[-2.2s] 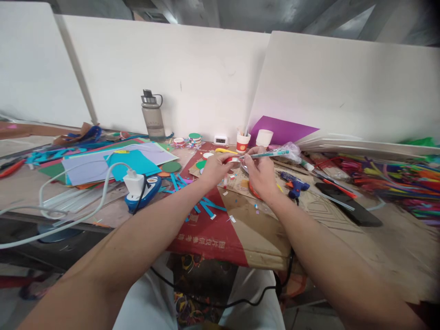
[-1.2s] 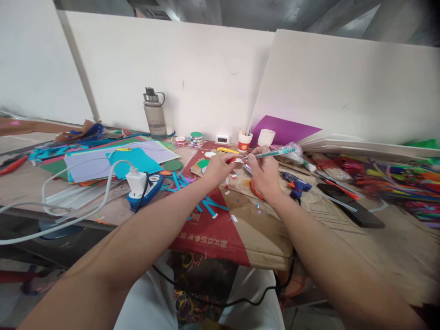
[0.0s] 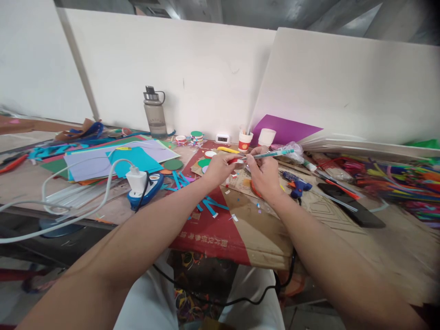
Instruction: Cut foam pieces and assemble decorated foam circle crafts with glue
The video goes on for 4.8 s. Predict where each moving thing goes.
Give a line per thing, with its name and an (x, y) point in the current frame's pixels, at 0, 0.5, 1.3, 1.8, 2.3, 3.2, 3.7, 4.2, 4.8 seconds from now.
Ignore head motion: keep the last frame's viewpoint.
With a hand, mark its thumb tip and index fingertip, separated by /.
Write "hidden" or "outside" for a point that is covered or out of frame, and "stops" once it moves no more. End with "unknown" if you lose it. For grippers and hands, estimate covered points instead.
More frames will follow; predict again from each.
white foam circle: (239, 161) (239, 162) (239, 162) (225, 154) (235, 156) stops
teal glue tube: (271, 153) (271, 155) (277, 151) (256, 168) (255, 168) (258, 171) (277, 165) stops
left hand: (237, 165)/(247, 158) (241, 165)/(247, 160) (240, 165)/(246, 161) (231, 150)/(229, 149) (239, 152)/(235, 149) (242, 161)/(242, 157) (239, 155)/(235, 151) (241, 155)/(242, 151) (242, 156)/(242, 153)
right hand: (248, 156)/(251, 158) (245, 157)/(248, 160) (253, 153)/(254, 156) (242, 162)/(239, 161) (234, 163)/(234, 163) (243, 163)/(243, 161) (252, 150)/(249, 153) (253, 149)/(253, 155) (252, 152)/(252, 158)

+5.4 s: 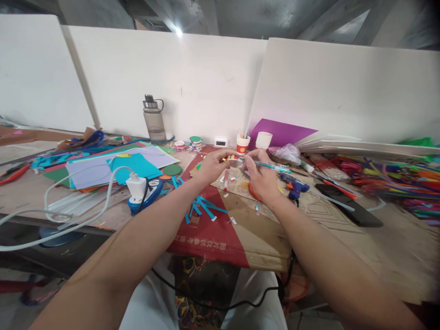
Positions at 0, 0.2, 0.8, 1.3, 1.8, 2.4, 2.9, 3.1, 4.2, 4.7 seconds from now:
white foam circle: (235, 161) (235, 162) (235, 160) (234, 161) (232, 160) (234, 167) (234, 166) (235, 166) (236, 194) (236, 173)
teal glue tube: (271, 166) (271, 164) (275, 164) (273, 164) (269, 165) (245, 176) (248, 172) (250, 170) (249, 192) (249, 178)
green foam circle: (199, 167) (199, 167) (199, 167) (199, 167) (199, 167) (199, 167) (199, 167) (199, 167) (215, 165) (214, 178)
left hand: (240, 163)/(241, 157) (239, 163)/(241, 157) (239, 161)/(240, 156) (238, 161)/(240, 156) (235, 158)/(234, 154) (237, 164)/(236, 162) (231, 149)/(238, 162) (231, 150)/(238, 163) (219, 151)/(219, 159) (224, 160)/(222, 169)
right hand: (247, 158)/(247, 161) (246, 158)/(247, 165) (252, 156)/(252, 162) (251, 157)/(252, 162) (251, 153)/(245, 157) (231, 172)/(235, 157) (231, 173)/(235, 163) (233, 170)/(234, 164) (238, 202)/(235, 194) (236, 181)/(236, 169)

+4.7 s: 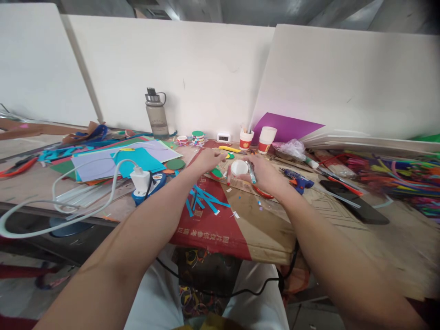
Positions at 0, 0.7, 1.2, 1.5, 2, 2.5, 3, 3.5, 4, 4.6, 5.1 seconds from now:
white foam circle: (239, 168) (227, 154) (231, 149) (229, 148) (218, 144) (211, 141) (212, 139) (216, 137) stops
teal glue tube: (252, 173) (244, 191) (239, 202) stops
scissors with red and yellow handles: (261, 191) (261, 191) (261, 191) (258, 181) (257, 171) (267, 143) (270, 147) (247, 163) (247, 163) (243, 165) (242, 165)
left hand: (227, 155)/(224, 163) (230, 148)/(227, 154) (234, 149)/(229, 149) (232, 147)/(229, 148) (222, 140)/(219, 136) (219, 142)/(212, 135) (217, 140)/(213, 135) (212, 133)/(220, 132) (209, 136)/(221, 128) (208, 140)/(219, 130) (209, 140)/(220, 130)
right hand: (238, 176)/(239, 164) (248, 186)/(235, 181) (249, 176)/(246, 176) (260, 185)/(259, 183) (255, 176)/(259, 170) (256, 159)/(262, 137) (255, 149)/(252, 151) (234, 170)/(238, 173) (234, 173)/(240, 177) stops

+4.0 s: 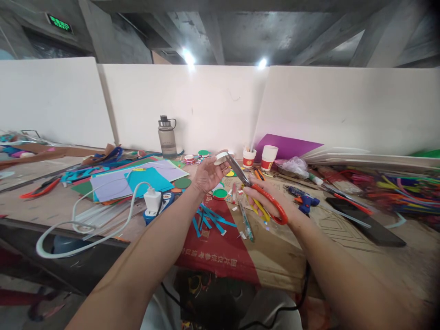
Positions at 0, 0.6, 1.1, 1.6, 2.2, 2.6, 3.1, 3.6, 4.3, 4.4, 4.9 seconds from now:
left hand: (217, 158)/(227, 150) (216, 161)/(226, 152) (217, 161)/(226, 152) (217, 161)/(226, 152) (222, 159)/(224, 152) (217, 157)/(222, 152) (218, 159)/(225, 154) (218, 159)/(225, 154) (219, 156)/(225, 154) (219, 152)/(224, 155) (219, 149)/(218, 160)
right hand: (241, 193)/(246, 196) (237, 196)/(245, 198) (238, 194)/(246, 199) (240, 192)/(248, 200) (239, 197)/(245, 200) (237, 198)/(245, 199) (239, 192)/(247, 200) (241, 191)/(248, 200) (241, 193)/(248, 202) (241, 194)/(247, 202) (253, 187)/(247, 182)

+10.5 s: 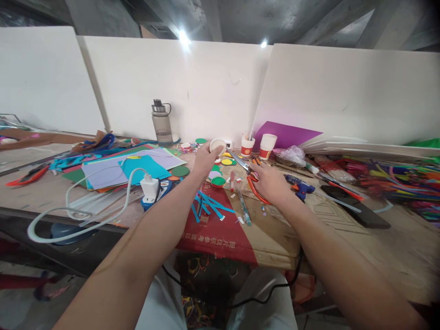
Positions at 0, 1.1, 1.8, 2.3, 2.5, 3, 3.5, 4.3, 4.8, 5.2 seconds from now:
white foam circle: (217, 147) (219, 150) (219, 152) (221, 153) (221, 153) (219, 152) (235, 160) (244, 167) (227, 148) (224, 149)
scissors with red and yellow handles: (251, 172) (251, 174) (250, 173) (251, 172) (251, 172) (251, 172) (269, 158) (270, 155) (253, 164) (256, 166)
left hand: (225, 147)/(221, 148) (228, 152)/(223, 149) (230, 149)/(224, 150) (232, 151)/(226, 151) (231, 150)/(226, 152) (227, 146)/(223, 149) (242, 162)/(239, 159) (248, 164)/(244, 166) (233, 148)/(227, 148) (228, 146)/(223, 146)
right hand: (255, 176)/(248, 167) (255, 176)/(247, 167) (252, 177)/(247, 165) (255, 177)/(248, 166) (256, 177)/(249, 166) (255, 177)/(248, 169) (255, 161)/(260, 156) (255, 159)/(259, 152) (255, 172)/(249, 158) (260, 173)/(252, 159)

